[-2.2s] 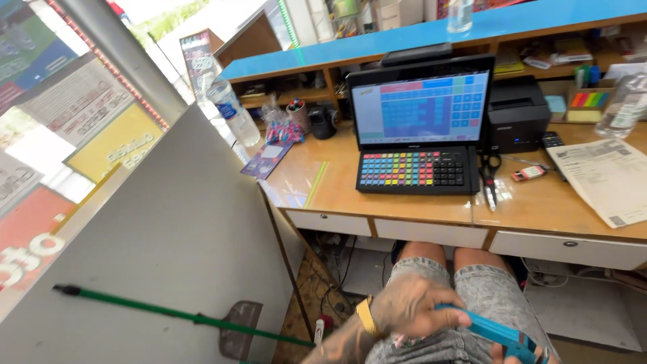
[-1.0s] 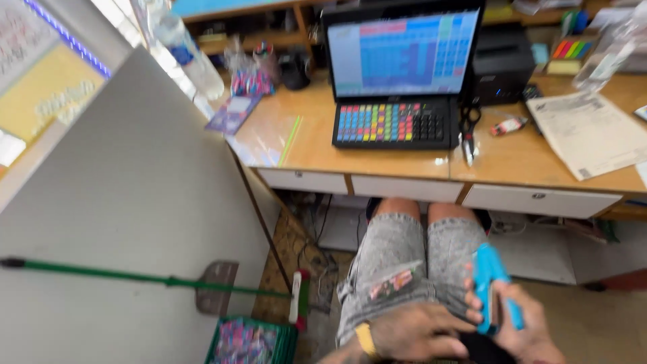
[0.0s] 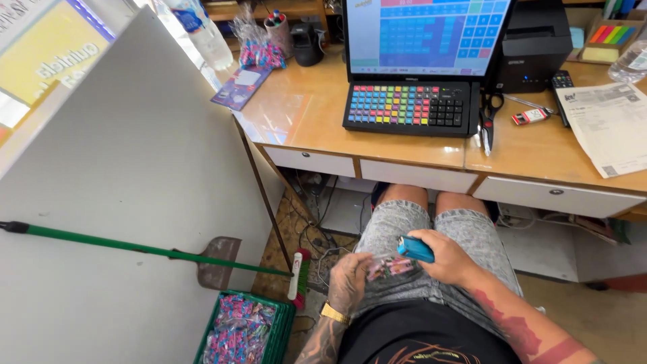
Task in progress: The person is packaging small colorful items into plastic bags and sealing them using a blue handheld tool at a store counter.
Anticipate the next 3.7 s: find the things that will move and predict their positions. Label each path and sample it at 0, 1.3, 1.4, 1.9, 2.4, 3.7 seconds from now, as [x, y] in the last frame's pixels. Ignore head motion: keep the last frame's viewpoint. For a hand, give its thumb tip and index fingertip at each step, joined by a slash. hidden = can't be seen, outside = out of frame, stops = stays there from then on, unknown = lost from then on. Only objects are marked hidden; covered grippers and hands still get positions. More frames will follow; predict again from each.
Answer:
blue stapler: [416, 250] [399, 242] [395, 244] [392, 251] [401, 244] hidden
clear bag of pale pink candies: [390, 267] [389, 264] [388, 264] [386, 265] [388, 262] [279, 285]
left hand: [365, 260]/[370, 255] [369, 251]/[367, 249] [370, 251]/[367, 249] [371, 251]/[369, 250] [370, 252]/[369, 253] [289, 278]/[287, 275]
right hand: [417, 260]/[410, 232] [417, 249]/[402, 227] [415, 251]/[400, 230] [407, 254]/[395, 233] [422, 250]/[406, 228] unknown

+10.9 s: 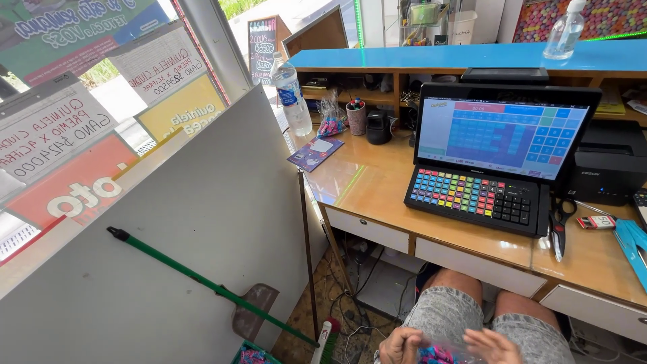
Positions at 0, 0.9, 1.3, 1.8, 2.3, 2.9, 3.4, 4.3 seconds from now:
clear bag of pink and blue candies: [438, 353] [447, 347] [443, 350] [440, 334] [443, 330] [448, 342] [437, 333] [439, 342]
left hand: [415, 331]/[421, 334] [428, 320]/[431, 325] [422, 320]/[425, 326] [410, 323]/[410, 310] [408, 333]/[409, 326] [428, 316]/[434, 326] [415, 309]/[421, 315] [420, 321]/[420, 318]
right hand: [483, 354]/[483, 328] [470, 312]/[463, 316] [468, 312]/[457, 310] [472, 302]/[463, 301] [477, 301]/[470, 302] [454, 319]/[454, 292] [461, 335]/[459, 336] [470, 330]/[464, 323]

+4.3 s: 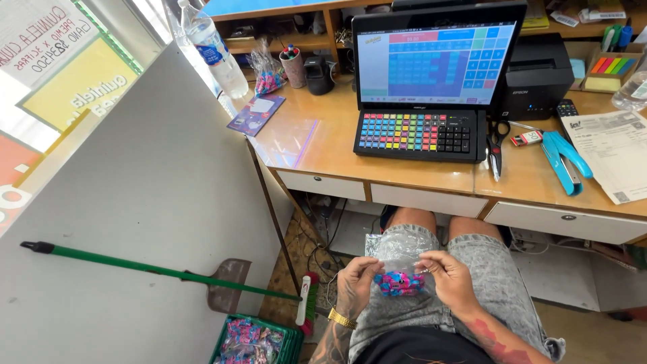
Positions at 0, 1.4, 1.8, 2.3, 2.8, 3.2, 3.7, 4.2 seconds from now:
blue stapler: [564, 161] [564, 161] [564, 161] [564, 161] [559, 147] [582, 176] [439, 287] [452, 283]
clear bag of pink and blue candies: [398, 279] [402, 290] [412, 291] [419, 290] [420, 299] stops
left hand: [379, 265]/[379, 262] [374, 269]/[366, 265] [405, 296]/[401, 274] [419, 300]/[417, 279] [414, 298]/[403, 300] [414, 295]/[401, 303] [412, 289]/[405, 299] [412, 293]/[406, 298]
right hand: [425, 262]/[419, 256] [424, 278]/[420, 264] [427, 283]/[422, 280] [434, 284]/[418, 284] [535, 167]/[567, 147] [566, 183]/[570, 178] [431, 297]/[425, 270] [447, 297]/[445, 270]

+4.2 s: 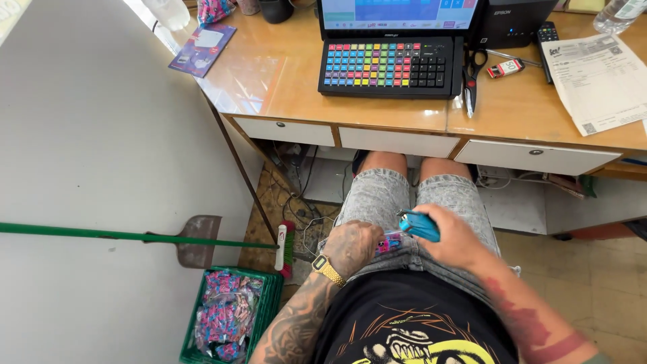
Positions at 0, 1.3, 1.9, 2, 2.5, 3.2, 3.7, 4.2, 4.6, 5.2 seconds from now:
blue stapler: [421, 225] [439, 219] [418, 227] [415, 226] [386, 223] [381, 225] [376, 231] [376, 230] [382, 231] [396, 189]
clear bag of pink and blue candies: [389, 243] [381, 244] [378, 247] [375, 247] [355, 253] [343, 255] [345, 257] [342, 258] [346, 257] [371, 234]
left hand: [382, 237]/[376, 242] [380, 234]/[375, 239] [364, 237]/[365, 231] [362, 235]/[364, 230] [361, 231]/[361, 227] [361, 231]/[360, 227] [360, 232]/[361, 227] [360, 232]/[361, 226] [361, 237]/[364, 231] [387, 208]/[382, 171]
right hand: [415, 238]/[414, 212] [440, 234]/[438, 204] [413, 239]/[408, 219] [411, 238]/[404, 218] [412, 228]/[398, 205] [402, 228]/[390, 205] [399, 233]/[387, 211] [396, 229]/[384, 210] [402, 231]/[384, 212] [407, 166]/[402, 181]

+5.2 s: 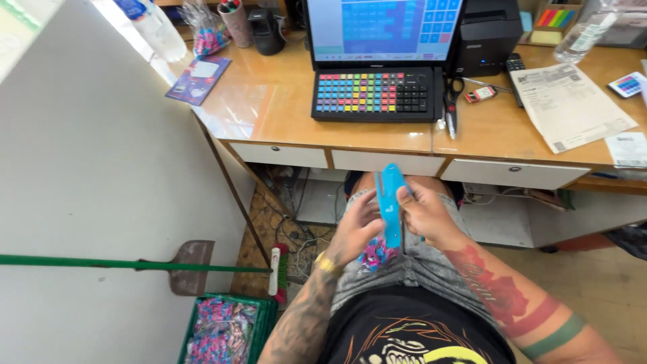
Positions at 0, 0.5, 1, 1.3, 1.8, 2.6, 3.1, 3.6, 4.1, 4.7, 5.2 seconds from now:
blue stapler: [391, 205] [361, 191] [338, 205] [363, 194] [360, 214] [387, 226] [365, 224] [353, 208] [394, 199] [358, 252] [380, 212]
left hand: [384, 223]/[377, 189] [393, 197]/[386, 192] [364, 220]/[364, 216] [339, 222]/[369, 232] [373, 199]/[368, 179] [356, 199]/[315, 171] [315, 195]/[324, 179] [329, 187]/[333, 159] [357, 229]/[357, 207] [340, 255]/[317, 260] [365, 208]/[377, 205]
right hand: [400, 183]/[396, 198] [423, 166]/[402, 163] [374, 220]/[379, 212] [392, 179]/[383, 168] [370, 210]/[371, 195] [413, 268]/[420, 233] [380, 269]/[391, 241] [362, 208]/[336, 212] [428, 143]/[402, 153] [362, 268]/[374, 262] [375, 228]/[378, 226]

